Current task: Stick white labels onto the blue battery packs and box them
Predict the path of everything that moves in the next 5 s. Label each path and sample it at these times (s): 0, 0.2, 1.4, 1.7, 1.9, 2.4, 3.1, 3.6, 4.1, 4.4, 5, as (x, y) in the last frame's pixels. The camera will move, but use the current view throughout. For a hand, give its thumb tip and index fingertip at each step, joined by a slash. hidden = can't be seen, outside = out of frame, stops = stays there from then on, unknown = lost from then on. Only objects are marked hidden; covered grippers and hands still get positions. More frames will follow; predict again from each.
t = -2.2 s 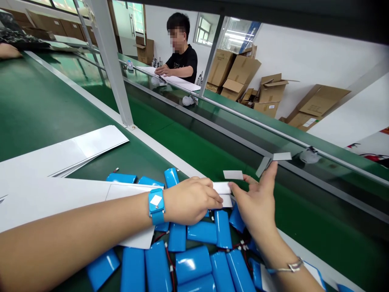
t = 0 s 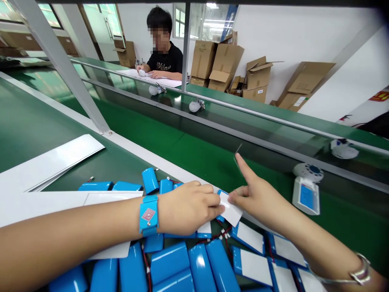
white label: hidden hidden hidden (214, 271) (209, 282) (207, 285) hidden hidden (202, 277) stops
white label: hidden hidden hidden hidden hidden hidden (233, 267) (224, 273) (220, 275) stops
left hand: (212, 218)/(225, 211) (214, 219)/(225, 211) (214, 222)/(229, 212) (185, 213)/(183, 218) (164, 291)/outside outside/(208, 279) outside outside/(236, 287) outside outside outside

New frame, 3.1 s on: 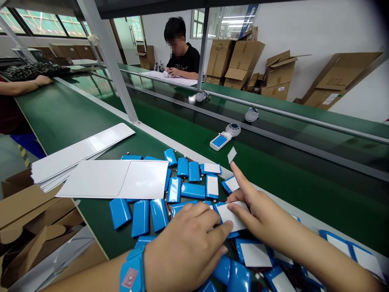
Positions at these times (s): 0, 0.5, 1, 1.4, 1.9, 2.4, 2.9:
white label: (233, 216) (226, 220) (223, 221) stops
white label: hidden hidden (219, 262) (223, 273) (216, 264) stops
white label: hidden hidden (302, 274) (262, 253) outside outside hidden
left hand: (226, 250)/(235, 229) (226, 249)/(234, 226) (191, 277)/(214, 269) (201, 290)/(218, 280) outside outside outside

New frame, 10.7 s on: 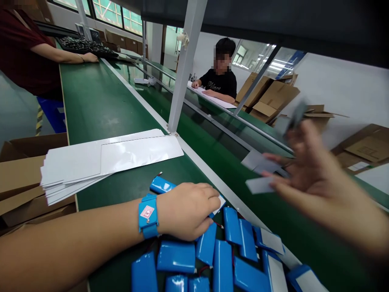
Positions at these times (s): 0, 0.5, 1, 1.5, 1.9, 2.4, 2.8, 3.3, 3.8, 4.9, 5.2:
white label: hidden (242, 219) (240, 225) (236, 225) (234, 222) stops
white label: hidden (235, 196) (227, 197) (222, 186) (269, 156) (267, 246) (252, 243) stops
white label: hidden hidden hidden hidden hidden hidden hidden (272, 280) (261, 288) (229, 273) (230, 271)
white label: hidden hidden hidden hidden hidden hidden hidden outside (303, 255) (336, 291) outside
left hand: (215, 222)/(215, 211) outside/(239, 242) (253, 282)/(229, 245) (247, 282)/(242, 237) (243, 286)/(243, 235) outside/(273, 253) outside/(269, 254) outside/(259, 275) outside (221, 280)/(228, 283) outside

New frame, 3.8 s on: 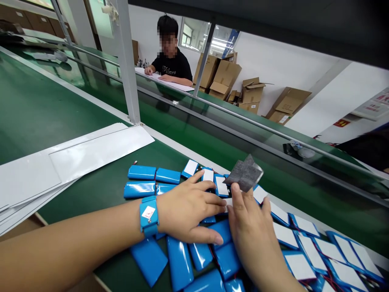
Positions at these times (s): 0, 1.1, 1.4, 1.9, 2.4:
white label: (229, 204) (208, 207) (208, 205) (208, 203) (208, 202)
white label: hidden (235, 214) (224, 236) (228, 242) hidden
white label: (246, 173) (261, 182) (267, 185) (249, 270) (237, 259)
left hand: (224, 248)/(232, 212) (203, 212)/(208, 213) (218, 264)/(229, 246) (230, 271)/(241, 255) outside/(234, 268)
right hand: (234, 204)/(235, 181) (248, 197)/(292, 167) (233, 224)/(255, 193) (266, 262)/(253, 258) unknown

